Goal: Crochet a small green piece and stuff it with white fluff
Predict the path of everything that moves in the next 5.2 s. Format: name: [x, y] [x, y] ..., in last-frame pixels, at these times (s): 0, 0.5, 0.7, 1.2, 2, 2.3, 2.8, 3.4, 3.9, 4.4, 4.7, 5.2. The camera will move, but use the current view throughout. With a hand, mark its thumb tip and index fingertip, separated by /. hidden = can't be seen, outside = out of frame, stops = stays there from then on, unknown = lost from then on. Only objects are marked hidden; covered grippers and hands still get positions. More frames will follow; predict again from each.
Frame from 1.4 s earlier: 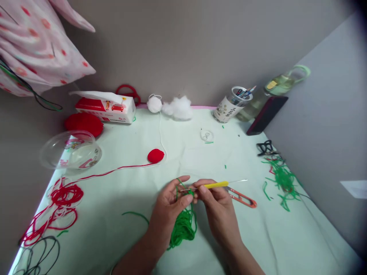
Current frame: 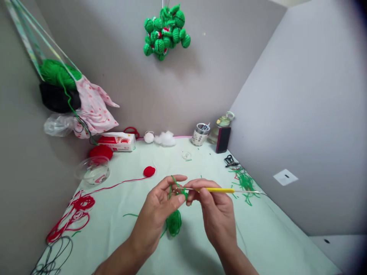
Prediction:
yellow-handled crochet hook: [218, 190] [222, 188] [218, 185] [218, 186] [208, 184] [207, 179] [196, 220] [201, 204] [207, 186] [207, 205] [213, 193] [211, 192]
small green crochet piece: [183, 195] [182, 194] [180, 191] [180, 191] [181, 193] [178, 191] [177, 191] [176, 190] [179, 191] [175, 191] [176, 188] [177, 188]
left hand: [186, 194]/[186, 179] [184, 191]/[184, 179] [184, 189]/[183, 178] [183, 189]/[183, 180] [183, 189]/[171, 166] [178, 188]/[169, 165] [181, 190]/[165, 165] [181, 187]/[174, 169] [181, 187]/[181, 175] [181, 189]/[176, 175] [179, 186]/[180, 175] [178, 183]/[181, 177]
right hand: [200, 187]/[190, 186] [209, 187]/[198, 188] [203, 185]/[193, 187] [203, 184]/[194, 187] [196, 182]/[189, 185] [199, 179]/[191, 184] [185, 198]/[175, 194] [184, 193]/[177, 186] [192, 183]/[185, 184] [188, 196]/[179, 190] [195, 189]/[186, 186] [193, 188]/[186, 184]

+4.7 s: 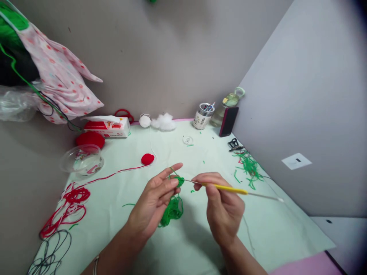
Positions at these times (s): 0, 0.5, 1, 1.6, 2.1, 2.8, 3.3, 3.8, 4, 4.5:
yellow-handled crochet hook: [227, 189] [224, 187] [217, 172] [227, 189] [209, 194] [212, 182] [216, 179] [219, 200] [213, 205] [201, 213]
small green crochet piece: [179, 181] [180, 181] [183, 184] [182, 182] [182, 183] [181, 184] [184, 185] [178, 184] [185, 189] [179, 183]
right hand: [203, 182]/[193, 181] [200, 181]/[192, 178] [206, 172]/[196, 176] [202, 182]/[192, 180] [193, 183]/[186, 179] [194, 177]/[187, 179] [198, 176]/[190, 177] [194, 187]/[183, 185] [195, 187]/[186, 184] [190, 186]/[182, 182]

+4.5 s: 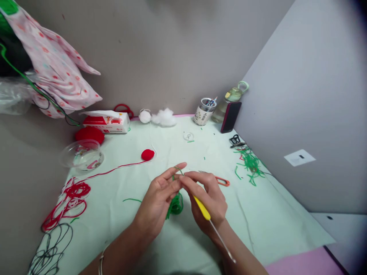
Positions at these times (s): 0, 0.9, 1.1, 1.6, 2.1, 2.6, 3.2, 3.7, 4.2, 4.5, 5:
yellow-handled crochet hook: [202, 209] [217, 200] [211, 200] [202, 206] [219, 170] [212, 213] [226, 185] [229, 189] [199, 214] [220, 176] [223, 174]
left hand: [185, 175]/[186, 163] [185, 182]/[182, 166] [185, 177]/[184, 163] [186, 176]/[185, 163] [185, 178]/[187, 166] [181, 176]/[175, 157] [182, 178]/[181, 163] [181, 179]/[180, 164] [185, 180]/[181, 160] [184, 178]/[184, 162] [181, 174]/[183, 164]
right hand: [191, 182]/[183, 178] [193, 185]/[183, 180] [195, 183]/[186, 179] [191, 182]/[182, 180] [202, 170]/[193, 172] [194, 189]/[184, 185] [202, 178]/[192, 178] [202, 182]/[192, 180] [192, 188]/[180, 185] [201, 174]/[193, 175] [202, 173]/[194, 174]

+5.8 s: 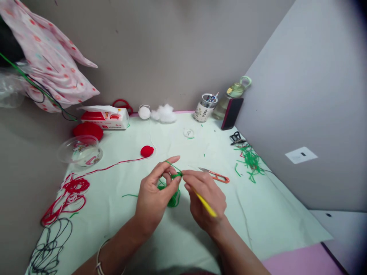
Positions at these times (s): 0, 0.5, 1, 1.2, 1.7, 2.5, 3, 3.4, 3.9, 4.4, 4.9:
yellow-handled crochet hook: [207, 206] [218, 167] [200, 211] [225, 174] [227, 177] [199, 207] [217, 176] [214, 172] [218, 167] [221, 172] [224, 172]
right hand: [187, 184]/[177, 178] [206, 168]/[195, 172] [190, 184]/[180, 179] [205, 172]/[194, 174] [201, 172]/[191, 171] [188, 183]/[178, 179] [191, 174]/[183, 173] [196, 169]/[188, 170] [203, 168]/[193, 171] [202, 171]/[192, 172] [201, 170]/[192, 170]

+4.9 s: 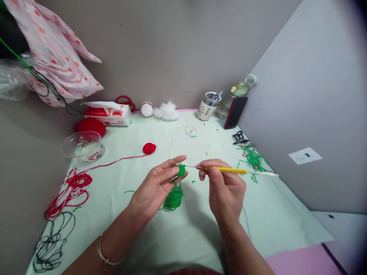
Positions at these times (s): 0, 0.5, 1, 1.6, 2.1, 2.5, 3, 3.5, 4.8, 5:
yellow-handled crochet hook: [229, 170] [218, 162] [205, 206] [219, 176] [214, 171] [220, 164] [229, 175] [219, 171] [225, 175] [206, 198]
left hand: [183, 168]/[187, 158] [188, 174]/[187, 156] [186, 174]/[180, 154] [187, 171]/[185, 156] [187, 173]/[188, 160] [185, 174]/[186, 160] [182, 169]/[184, 157] [186, 171]/[184, 156] [183, 173]/[183, 160] [185, 173]/[181, 156]
right hand: [205, 168]/[197, 167] [208, 161]/[198, 167] [190, 182]/[180, 177] [194, 171]/[186, 171] [198, 168]/[191, 168] [206, 166]/[195, 170] [205, 170]/[197, 170] [199, 169]/[191, 169] [203, 172]/[191, 170] [190, 182]/[179, 176]

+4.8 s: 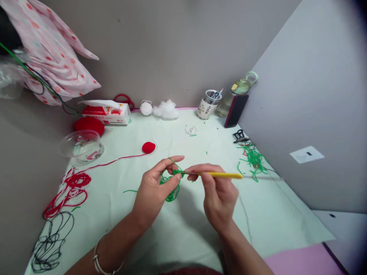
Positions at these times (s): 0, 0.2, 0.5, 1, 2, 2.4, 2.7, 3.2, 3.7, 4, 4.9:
yellow-handled crochet hook: [225, 175] [206, 198] [226, 166] [228, 173] [202, 202] [218, 171] [226, 172] [219, 162] [226, 184] [214, 190] [214, 172]
right hand: [203, 171]/[191, 170] [190, 182]/[179, 176] [206, 167]/[196, 167] [202, 169]/[194, 167] [192, 178]/[182, 172] [194, 169]/[185, 168] [201, 169]/[193, 166] [206, 162]/[196, 166] [198, 176]/[187, 172] [197, 176]/[187, 172] [196, 167]/[189, 167]

